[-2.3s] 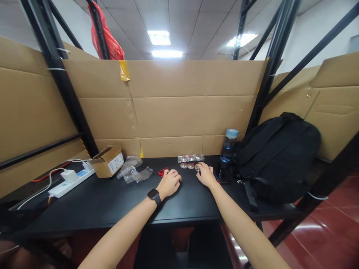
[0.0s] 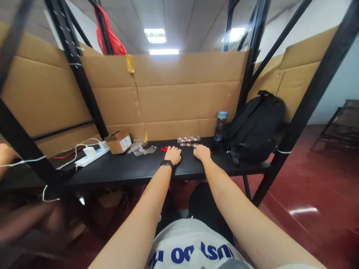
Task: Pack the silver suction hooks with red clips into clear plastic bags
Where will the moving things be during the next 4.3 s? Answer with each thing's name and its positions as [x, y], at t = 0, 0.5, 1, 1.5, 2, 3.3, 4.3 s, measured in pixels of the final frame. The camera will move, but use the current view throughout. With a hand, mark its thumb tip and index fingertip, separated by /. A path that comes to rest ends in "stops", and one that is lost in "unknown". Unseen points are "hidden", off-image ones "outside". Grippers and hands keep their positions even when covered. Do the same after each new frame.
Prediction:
silver suction hook with red clip: [183, 144] [183, 144] [183, 144] [183, 144] [179, 155] [176, 148] [180, 150]
silver suction hook with red clip: [189, 144] [189, 144] [188, 145] [188, 145] [188, 145] [181, 144] [181, 145]
left hand: [180, 155]/[180, 154] [179, 149]/[181, 148] [155, 137]/[157, 137] [176, 146]/[179, 146] [177, 148]/[181, 146] [173, 139]/[174, 141] [177, 142]/[178, 144]
right hand: [196, 150]/[196, 149] [194, 141]/[193, 141] [190, 143]/[187, 141] [185, 144]/[180, 142] [190, 144]/[186, 143] [183, 139]/[182, 140] [179, 143]/[179, 140]

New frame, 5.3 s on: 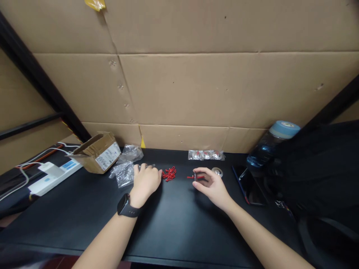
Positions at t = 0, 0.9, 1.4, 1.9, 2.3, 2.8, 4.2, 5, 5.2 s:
silver suction hook with red clip: [193, 177] [205, 167] [211, 185] [207, 185] [200, 184] [198, 182] hidden hidden hidden
silver suction hook with red clip: [196, 177] [208, 167] [212, 183] [208, 183] [202, 183] [199, 180] [196, 178] [194, 178] [193, 179]
small clear plastic bag: [150, 167] [193, 177] [194, 176] [193, 176] [191, 174] [192, 175] [196, 185] [194, 176] [193, 176]
left hand: [161, 170]/[156, 176] [194, 198]/[200, 175] [195, 201]/[203, 191] [194, 202]/[204, 193] [194, 203]/[204, 194] [193, 203]/[204, 193] [178, 186]/[196, 183] [185, 178]/[185, 183] [184, 177]/[184, 183]
right hand: [194, 183]/[195, 172] [206, 172]/[208, 162] [208, 188]/[207, 184] [205, 189]/[204, 183] [201, 187]/[200, 182] [202, 184]/[204, 176] [205, 180]/[197, 178] [201, 178]/[201, 183] [201, 179]/[202, 185]

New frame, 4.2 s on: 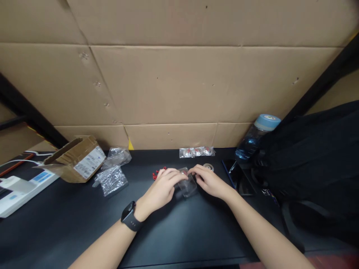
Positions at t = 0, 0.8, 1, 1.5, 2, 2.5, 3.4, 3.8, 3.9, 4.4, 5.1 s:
silver suction hook with red clip: [187, 176] [185, 176] [185, 177] [182, 178] [183, 180] [177, 164] [171, 152] stops
small clear plastic bag: [187, 184] [185, 175] [185, 175] [182, 177] [183, 181] [177, 166] [171, 152] stops
silver suction cup: [208, 167] [208, 167] [208, 167] [208, 167] [208, 167] [208, 167] [206, 171] [205, 169] [206, 169] [206, 168] [196, 171]
left hand: [169, 186]/[188, 182] [176, 178]/[176, 182] [175, 176]/[175, 182] [175, 177]/[176, 176] [182, 188]/[182, 180] [172, 166]/[172, 167] [125, 167]/[127, 165] [153, 186]/[156, 179] [158, 176]/[160, 176] [153, 178]/[155, 177] [177, 179]/[175, 182]
right hand: [197, 178]/[188, 176] [192, 175]/[192, 181] [193, 176]/[194, 183] [192, 180]/[189, 176] [189, 183]/[184, 179] [196, 169]/[193, 166] [207, 173]/[201, 164] [207, 170]/[201, 164] [207, 171]/[202, 166] [208, 170]/[203, 165] [195, 170]/[193, 165]

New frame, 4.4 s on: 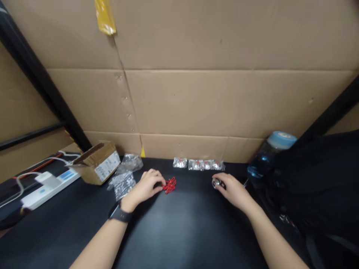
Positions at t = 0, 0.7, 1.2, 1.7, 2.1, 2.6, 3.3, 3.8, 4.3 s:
silver suction cup: [217, 183] [207, 184] [203, 183] [197, 183] [199, 186] [194, 184] [195, 187] [193, 191] [195, 189]
small red clip: hidden hidden hidden hidden hidden [189, 181] [198, 185] stops
left hand: [162, 187]/[165, 187] [186, 191]/[184, 195] unknown
right hand: [219, 185]/[213, 179] [205, 184]/[203, 178] unknown

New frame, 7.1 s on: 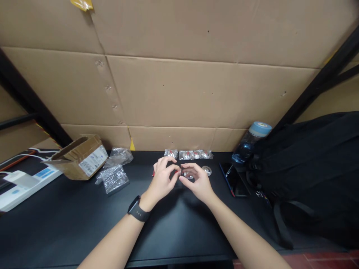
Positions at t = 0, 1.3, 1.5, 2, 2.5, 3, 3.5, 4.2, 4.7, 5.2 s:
silver suction cup: [190, 176] [190, 176] [190, 176] [188, 173] [186, 170] [184, 169] [185, 172] [184, 173] [185, 174] [188, 173]
silver suction cup: [181, 170] [184, 182] [184, 189] [183, 185] [181, 176] [181, 169] [183, 172] [183, 173] [183, 174] [186, 172]
small red clip: [179, 171] [186, 180] [184, 185] [181, 183] [179, 176] [178, 168] [180, 172] [180, 173] [180, 174] [182, 172]
small clear plastic bag: [115, 179] [115, 179] [115, 179] [115, 179] [115, 179] [115, 179] [115, 179] [115, 179] [137, 162] [135, 162]
left hand: [177, 171]/[179, 172] [177, 172]/[178, 173] [180, 183]/[184, 182] [182, 181]/[183, 184] [177, 174]/[178, 175] [178, 168]/[180, 169] [181, 171]/[181, 172] [150, 165]/[146, 161] [143, 175]/[153, 162] [137, 167]/[142, 163]
right hand: [181, 178]/[183, 168] [187, 179]/[188, 181] [188, 180]/[188, 181] [191, 174]/[188, 173] [190, 169]/[189, 172] [186, 171]/[185, 172] [186, 170]/[183, 164] [184, 172]/[183, 166] [184, 172]/[183, 167] [186, 171]/[185, 165]

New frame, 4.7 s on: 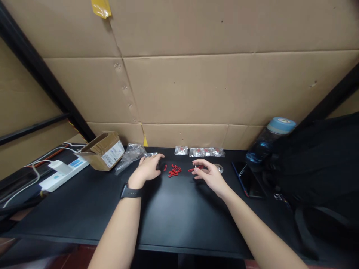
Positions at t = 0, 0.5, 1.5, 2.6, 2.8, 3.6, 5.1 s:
silver suction cup: [196, 170] [198, 169] [210, 172] [206, 177] [205, 176] [201, 176] [193, 168]
silver suction cup: [194, 170] [196, 169] [208, 173] [205, 178] [204, 178] hidden hidden
small clear plastic bag: [150, 157] [149, 158] [197, 172] stops
left hand: [155, 170]/[164, 157] [150, 162]/[154, 158] [202, 196]/[209, 186] [200, 200]/[208, 189] [201, 199]/[207, 190] [201, 199]/[207, 190] [188, 179]/[191, 175]
right hand: [195, 169]/[193, 163] [197, 168]/[196, 162] [210, 178]/[206, 168] [208, 182]/[205, 176] [205, 180]/[204, 175] [203, 177]/[203, 172] [208, 172]/[202, 169]

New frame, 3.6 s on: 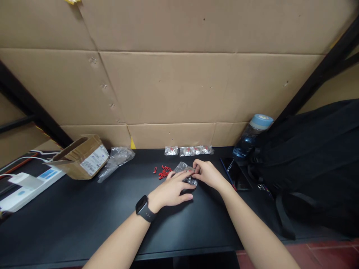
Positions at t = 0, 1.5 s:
silver suction cup: [191, 175] [183, 167]
left hand: [192, 198]/[198, 188] [179, 178]/[182, 175]
right hand: [194, 176]/[194, 170] [198, 170]/[192, 168]

